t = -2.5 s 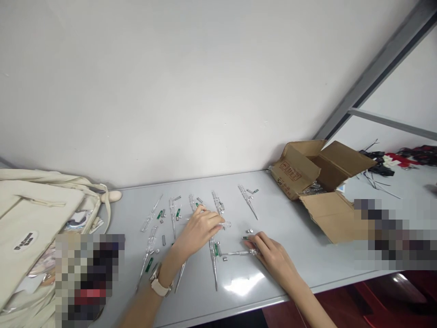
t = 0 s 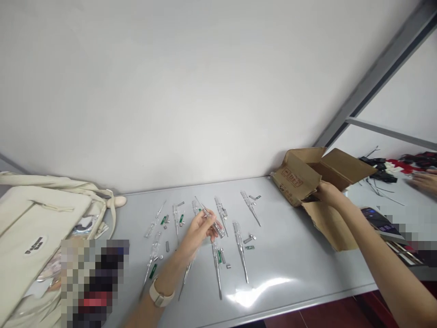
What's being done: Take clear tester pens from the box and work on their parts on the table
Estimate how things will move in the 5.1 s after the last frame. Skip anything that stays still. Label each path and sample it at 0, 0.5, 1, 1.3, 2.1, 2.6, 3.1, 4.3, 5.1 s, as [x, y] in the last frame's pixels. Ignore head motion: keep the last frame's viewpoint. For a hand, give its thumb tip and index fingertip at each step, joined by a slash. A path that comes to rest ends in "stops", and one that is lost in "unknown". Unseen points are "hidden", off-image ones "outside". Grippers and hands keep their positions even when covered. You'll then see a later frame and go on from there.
clear tester pen: [210, 219] [197, 216] [184, 222] [181, 221] [180, 222] [179, 223] [181, 222] [177, 226] [171, 226]
clear tester pen: hidden hidden [340, 194] [239, 259] [210, 252] [209, 251] [211, 250] [205, 249] [199, 243]
left hand: [216, 214]/[215, 219] [197, 207]/[198, 211] [186, 210]/[178, 228] [182, 208]/[175, 226] [179, 208]/[174, 225] [179, 208]/[174, 226] [181, 208]/[176, 225] [179, 210]/[173, 227] [171, 213]/[167, 229]
right hand: [310, 180]/[314, 189] [311, 190]/[314, 191] [347, 200]/[331, 193] [241, 256]/[238, 264] [208, 256]/[218, 269] [208, 253]/[217, 268] [210, 248]/[214, 267] [207, 256]/[210, 263] [205, 249]/[207, 258]

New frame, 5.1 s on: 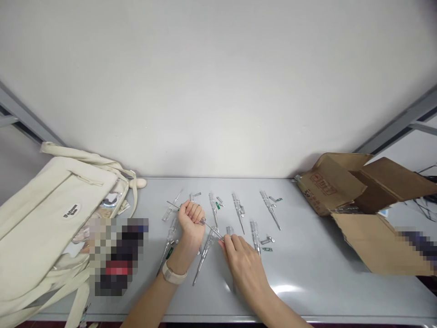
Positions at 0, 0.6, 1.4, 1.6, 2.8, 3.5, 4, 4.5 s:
clear tester pen: [189, 213] [189, 213] [192, 214] [191, 213] [201, 217] [201, 217] [202, 217] [206, 218]
clear tester pen: [217, 234] [225, 237] [224, 235] [223, 234] [316, 246] [311, 219] [306, 211] [315, 216]
left hand: [190, 200]/[186, 216] [191, 201]/[186, 215] [192, 201]/[187, 215] [192, 201]/[187, 216] [202, 204]/[195, 217] [203, 204]/[195, 218] [204, 204]/[196, 218] [209, 204]/[202, 216]
right hand: [223, 241]/[224, 251] [225, 233]/[229, 250] [230, 235]/[232, 242] [228, 236]/[230, 239] [314, 245]/[317, 258] [311, 223]/[312, 224] [307, 213]/[307, 208] [304, 234]/[300, 233]

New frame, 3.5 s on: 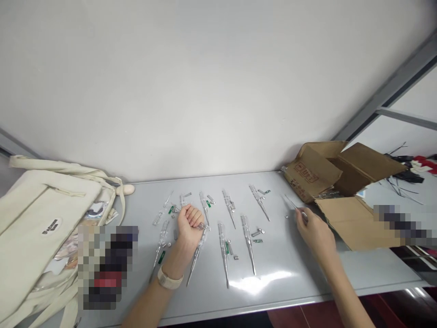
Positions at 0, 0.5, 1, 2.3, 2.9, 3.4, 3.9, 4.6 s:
clear tester pen: [191, 218] [192, 218] [196, 218] [261, 201] [272, 214] [270, 211] [273, 210] [277, 212]
left hand: [192, 204]/[186, 219] [194, 205]/[187, 219] [199, 203]/[191, 216] [266, 191]/[266, 204] [277, 201]/[276, 212] [272, 198]/[271, 209] [281, 202]/[279, 212] [287, 205]/[288, 218]
right hand: [297, 212]/[299, 212] [293, 203]/[294, 198] [291, 223]/[288, 222] [281, 233]/[278, 233] [286, 236]/[285, 233] [289, 237]/[287, 236] [298, 235]/[297, 233] [288, 238]/[286, 229]

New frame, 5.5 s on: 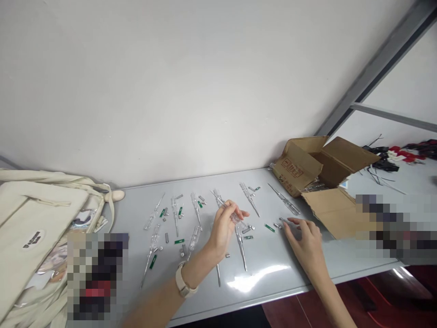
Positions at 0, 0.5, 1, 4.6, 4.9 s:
clear tester pen: [232, 214] [231, 222] [272, 247] stops
clear tester pen: [285, 200] [285, 200] [285, 200] [311, 197] [258, 212]
left hand: [235, 204]/[237, 214] [245, 223]/[250, 225] [272, 244]/[276, 250] [314, 202]/[316, 207] [266, 215]/[273, 212]
right hand: [285, 224]/[288, 222] [282, 223]/[280, 224] [282, 223]/[278, 223] unknown

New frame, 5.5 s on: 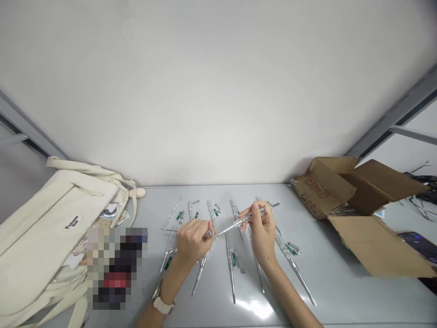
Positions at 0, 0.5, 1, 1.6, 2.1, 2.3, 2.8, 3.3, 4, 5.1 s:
clear tester pen: [199, 235] [194, 232] [189, 231] [187, 231] [188, 232] [188, 231] [189, 231] [189, 231] [189, 232] [190, 235]
clear tester pen: [242, 221] [243, 221] [240, 222] [239, 226] [239, 225] [239, 225] [239, 226] [240, 227] [236, 232] [228, 244]
left hand: [207, 223]/[205, 238] [207, 224]/[205, 239] [199, 220]/[201, 232] [197, 223]/[202, 231] [199, 222]/[202, 230] [200, 221]/[202, 229] [200, 222]/[203, 230] [200, 222]/[203, 230] [202, 222]/[203, 233] [203, 229]/[205, 238]
right hand: [255, 203]/[252, 209] [256, 207]/[255, 213] [245, 213]/[250, 221] [242, 216]/[250, 225] [242, 214]/[249, 224] [242, 213]/[249, 223] [243, 213]/[250, 224] [243, 217]/[250, 226] [235, 232]/[243, 245] [234, 247]/[244, 258]

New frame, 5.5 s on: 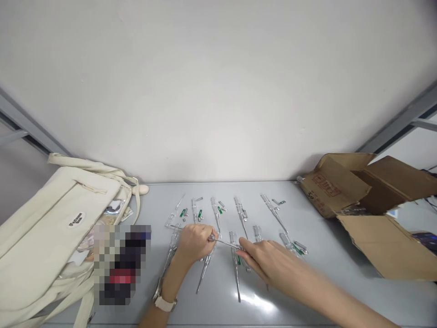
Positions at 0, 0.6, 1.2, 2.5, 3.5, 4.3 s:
clear tester pen: [194, 233] [193, 231] [193, 230] [188, 229] [167, 213] [147, 210]
clear tester pen: [234, 246] [228, 241] [237, 244] [225, 231] [199, 211] [179, 206]
left hand: [207, 232]/[211, 238] [207, 229]/[207, 237] [207, 228]/[207, 234] [203, 226]/[203, 233] [181, 211]/[177, 217] [160, 210]/[157, 210]
right hand: [240, 251]/[250, 261] [260, 249]/[242, 248] [231, 237]/[243, 261] [229, 230]/[237, 237] [201, 211]/[205, 214] [180, 205]/[184, 202]

